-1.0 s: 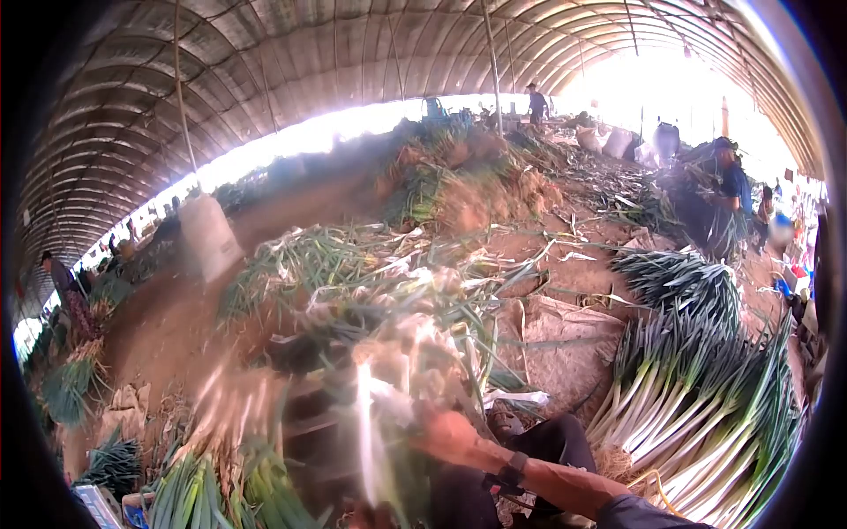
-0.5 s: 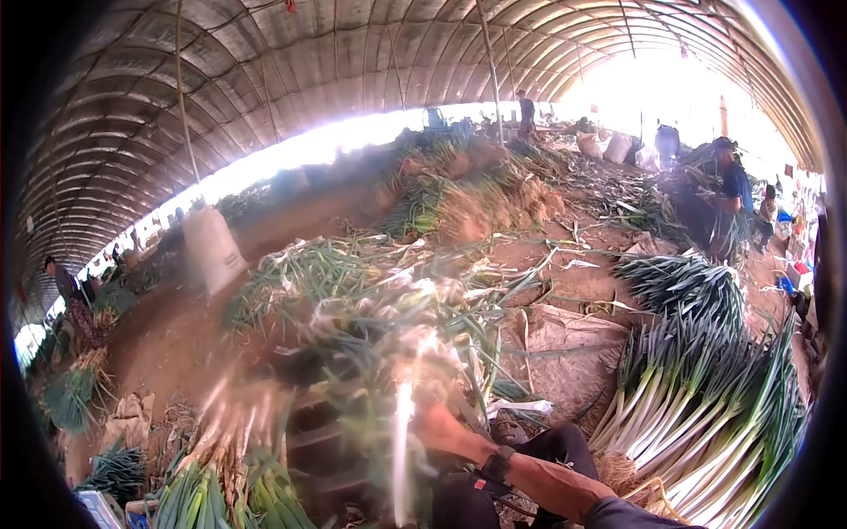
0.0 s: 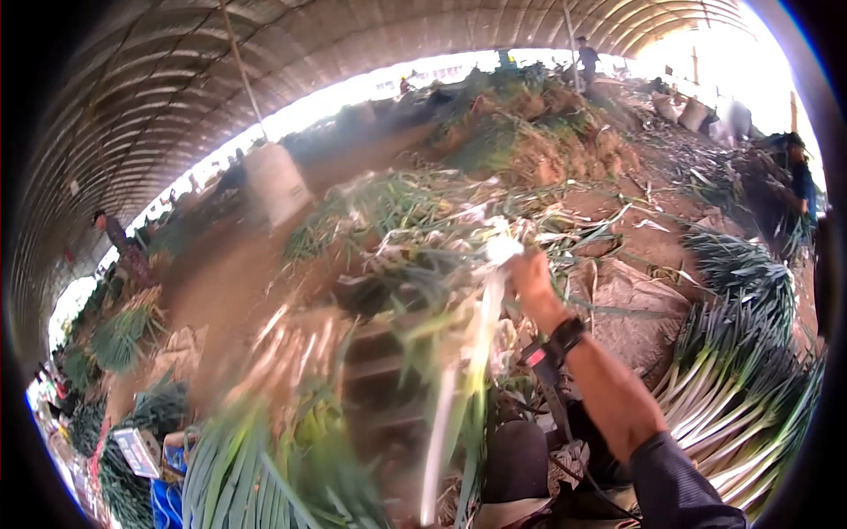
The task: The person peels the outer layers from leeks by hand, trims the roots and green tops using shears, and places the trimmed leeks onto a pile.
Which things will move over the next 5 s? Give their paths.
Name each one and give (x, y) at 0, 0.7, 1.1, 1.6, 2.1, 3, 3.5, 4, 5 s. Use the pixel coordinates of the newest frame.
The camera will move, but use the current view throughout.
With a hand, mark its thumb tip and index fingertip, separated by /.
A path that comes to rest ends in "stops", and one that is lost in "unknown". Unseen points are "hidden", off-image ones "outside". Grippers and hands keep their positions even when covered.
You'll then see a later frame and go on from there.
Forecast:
long leek with white stalk: (437, 443) (472, 435) (568, 365) (745, 310) hidden hidden hidden hidden hidden
strip of outer leek skin: (487, 317) (491, 347) (491, 347) (491, 347) (491, 347) (491, 347) (491, 347) (491, 347) (466, 331)
bunch of loose leek leaves and peelings: hidden (462, 370) (462, 370) (462, 370) (462, 370) (462, 370) (462, 370) (462, 370) (445, 336)
left hand: outside/(432, 522) (473, 495)/(465, 493) (428, 495)/(407, 479) (445, 442)/(434, 429) (602, 445)/(623, 430) unknown
right hand: (496, 271)/(499, 261) (472, 435)/(460, 430) (639, 321)/(637, 301) (748, 372)/(745, 386) (699, 395)/(706, 380) unknown

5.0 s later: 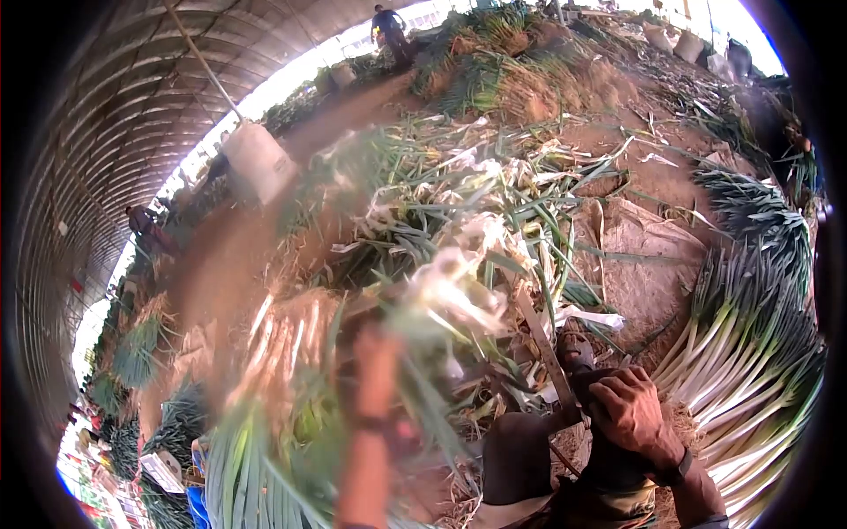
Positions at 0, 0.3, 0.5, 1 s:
bunch of loose leek leaves and peelings: (426, 317) (398, 224) (424, 234) (413, 273)
left hand: (406, 337)/(390, 337) (343, 232)/(310, 223) (427, 348)/(413, 336) (366, 443)/(344, 430)
right hand: (597, 400)/(600, 391) (595, 403)/(597, 391) (593, 409)/(595, 394) (537, 428)/(520, 396)

